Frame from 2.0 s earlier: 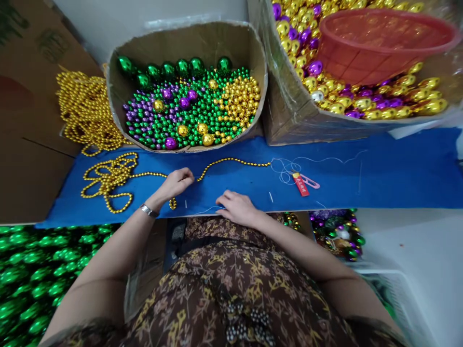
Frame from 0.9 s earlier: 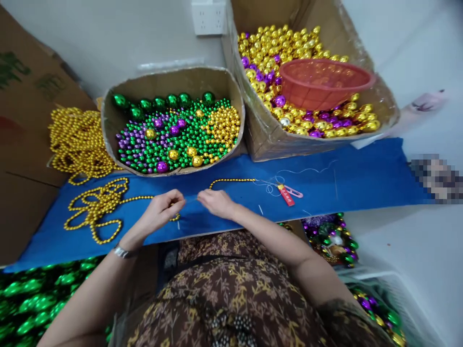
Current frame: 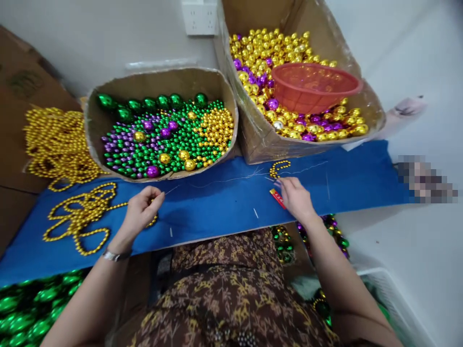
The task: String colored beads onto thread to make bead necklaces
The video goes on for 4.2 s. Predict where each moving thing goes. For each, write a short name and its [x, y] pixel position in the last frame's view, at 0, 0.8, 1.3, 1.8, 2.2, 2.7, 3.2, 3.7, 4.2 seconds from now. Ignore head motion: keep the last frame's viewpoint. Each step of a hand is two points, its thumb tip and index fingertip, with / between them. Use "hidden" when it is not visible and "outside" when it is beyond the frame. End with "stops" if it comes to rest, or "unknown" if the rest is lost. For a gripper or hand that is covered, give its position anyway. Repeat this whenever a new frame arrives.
short gold bead strand on thread: [277, 169] [277, 169] [275, 171] [264, 178] [262, 182] [259, 183] [260, 182] [259, 183] [254, 186]
pink thread snips: [279, 187] [236, 177] [217, 204] [221, 246] [306, 233] [259, 202] [250, 201] [247, 201] [245, 219]
left hand: [164, 196]/[159, 201] [180, 199]/[180, 202] [214, 186]/[217, 186] [240, 212]/[244, 215] [253, 214]/[252, 217] [244, 199]/[242, 202] [238, 204]/[238, 206] [236, 202]/[235, 205] [230, 190]/[227, 192]
right hand: [279, 186]/[274, 178] [233, 181]/[233, 174] [225, 200]/[223, 199] [220, 236]/[218, 239] [307, 242]/[291, 236] [263, 206]/[257, 200] [253, 203]/[249, 199] [249, 202]/[249, 199] [241, 221]/[243, 217]

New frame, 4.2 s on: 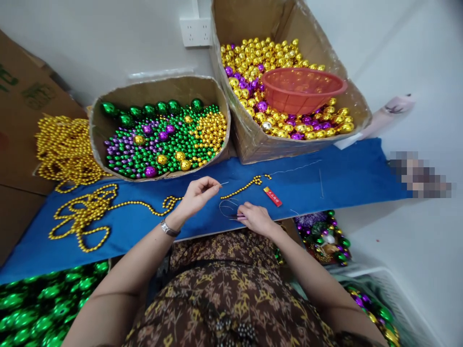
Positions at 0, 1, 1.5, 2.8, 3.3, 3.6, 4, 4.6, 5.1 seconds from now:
short gold bead strand on thread: [248, 184] [249, 184] [246, 186] [246, 185] [247, 185] [247, 185] [247, 185] [234, 185] [276, 163]
pink thread snips: [239, 217] [285, 200] stops
long beading needle: [321, 183] [323, 178] [320, 176] [218, 190] [218, 190] [219, 191] [218, 195] [213, 176] hidden
left hand: [221, 186]/[219, 189] [218, 185]/[218, 184] [218, 187]/[217, 188] [210, 192]/[211, 191] [210, 191]/[212, 191] [211, 192]/[213, 191] [213, 190]/[214, 190] [205, 175]/[204, 180] [223, 187]/[220, 190]
right hand: [236, 219]/[238, 215] [322, 182]/[327, 184] [325, 181]/[323, 184] [225, 199]/[222, 196] [224, 200]/[221, 198] [223, 200]/[222, 198] [221, 203]/[220, 201] [233, 170]/[225, 172] outside

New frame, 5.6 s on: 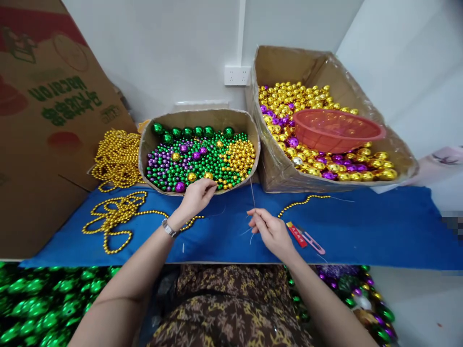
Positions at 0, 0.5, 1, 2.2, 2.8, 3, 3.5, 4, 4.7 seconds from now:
long beading needle: [253, 198] [245, 201] [232, 204] [233, 206] [240, 197] [239, 195] [233, 203] stops
small green bead: hidden hidden [212, 182] [214, 189] [249, 207] [248, 208] [242, 213] stops
left hand: [217, 186]/[219, 186] [218, 176]/[219, 173] [212, 179]/[216, 179] [213, 186]/[219, 184] [229, 188]/[232, 179] [228, 182]/[229, 176] [215, 177]/[215, 176] [216, 181]/[215, 178] [224, 194]/[218, 186]
right hand: [255, 214]/[248, 213] [253, 217]/[245, 215] [245, 219]/[237, 216] [248, 220]/[240, 218] [253, 213]/[248, 210] [253, 214]/[247, 212] [247, 219]/[242, 219] [248, 219]/[243, 219] [247, 218]/[242, 214]

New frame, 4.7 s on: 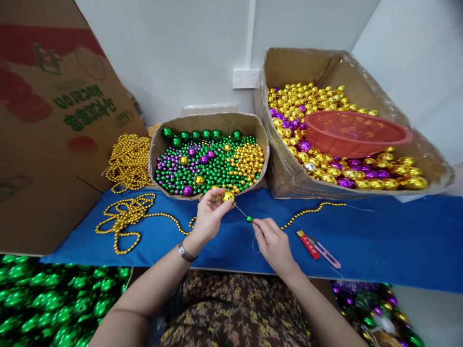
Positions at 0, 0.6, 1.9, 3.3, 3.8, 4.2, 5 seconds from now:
long beading needle: [241, 211] [241, 212] [243, 200] [234, 201] [245, 216] [246, 212] [247, 200]
medium gold bead: [229, 198] [228, 200] [248, 206] [241, 207] [240, 211] [247, 223] [253, 212]
small purple bead: hidden hidden hidden [220, 189] [232, 205] [246, 220] [251, 216]
large green bead: [237, 136] [237, 136] [237, 136] [237, 136] [237, 136] [237, 136] [227, 153]
left hand: [231, 200]/[225, 191] [232, 205]/[225, 194] [203, 170]/[205, 165] [219, 186]/[225, 184] [232, 202]/[233, 197] [239, 209]/[239, 208] [245, 136]/[245, 129]
right hand: [255, 225]/[249, 221] [255, 226]/[250, 222] [260, 223]/[255, 220] [255, 224]/[249, 220] [257, 225]/[251, 220] [255, 223]/[249, 213] [257, 211]/[249, 208]

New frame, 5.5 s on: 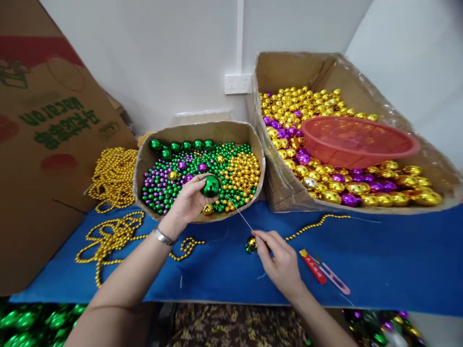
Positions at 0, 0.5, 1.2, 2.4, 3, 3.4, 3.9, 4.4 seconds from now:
long beading needle: [243, 218] [235, 229] [240, 242] [237, 220] [239, 215] [236, 219] [234, 223] [248, 256]
medium gold bead: [251, 244] hidden hidden [255, 252] [256, 252] [254, 251] hidden hidden
large green bead: [211, 186] [207, 208] [221, 232] [246, 233] [249, 231] [246, 233] [243, 236] [238, 251]
small gold bead: hidden hidden hidden hidden [231, 187] [221, 207] [219, 213] hidden
left hand: [206, 181]/[213, 175] [210, 209]/[212, 192] [227, 241]/[224, 213] [220, 197]/[223, 195] [230, 188]/[231, 188] [221, 199]/[225, 200] [219, 204]/[225, 206] [232, 236]/[231, 232]
right hand: [258, 240]/[251, 233] [252, 248]/[244, 239] [250, 252]/[243, 249] [259, 249]/[254, 247] [261, 247]/[256, 246] [259, 250]/[254, 247] [257, 251]/[250, 246] [249, 258]/[246, 250]

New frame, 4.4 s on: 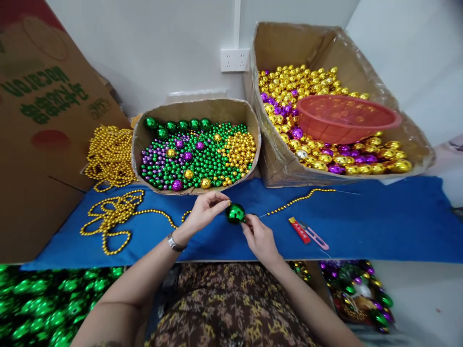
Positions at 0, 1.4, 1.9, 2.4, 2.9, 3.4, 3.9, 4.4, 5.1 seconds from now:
long beading needle: [244, 221] [430, 175] [429, 152] [413, 230] [281, 184] [241, 194] [237, 198] [238, 199] [237, 205]
large green bead: [235, 214] [244, 210] [245, 210] [243, 209] [245, 222] stops
medium purple bead: [188, 156] [188, 156] [188, 156] [188, 156] [195, 158] [202, 159] [212, 177] [221, 188] [221, 195]
left hand: [229, 201]/[228, 200] [246, 215]/[248, 201] [245, 213]/[247, 201] [241, 219]/[245, 201] [191, 156]/[192, 154] [201, 153]/[206, 151] [211, 169]/[217, 167] [224, 187]/[226, 178] [224, 196]/[224, 185]
right hand: [245, 222]/[242, 217] [341, 225]/[321, 221] [327, 225]/[310, 222] [347, 235]/[328, 232] [279, 212]/[269, 209] [255, 211]/[248, 207] [253, 212]/[246, 206] [252, 212]/[244, 208] [250, 216]/[242, 213]

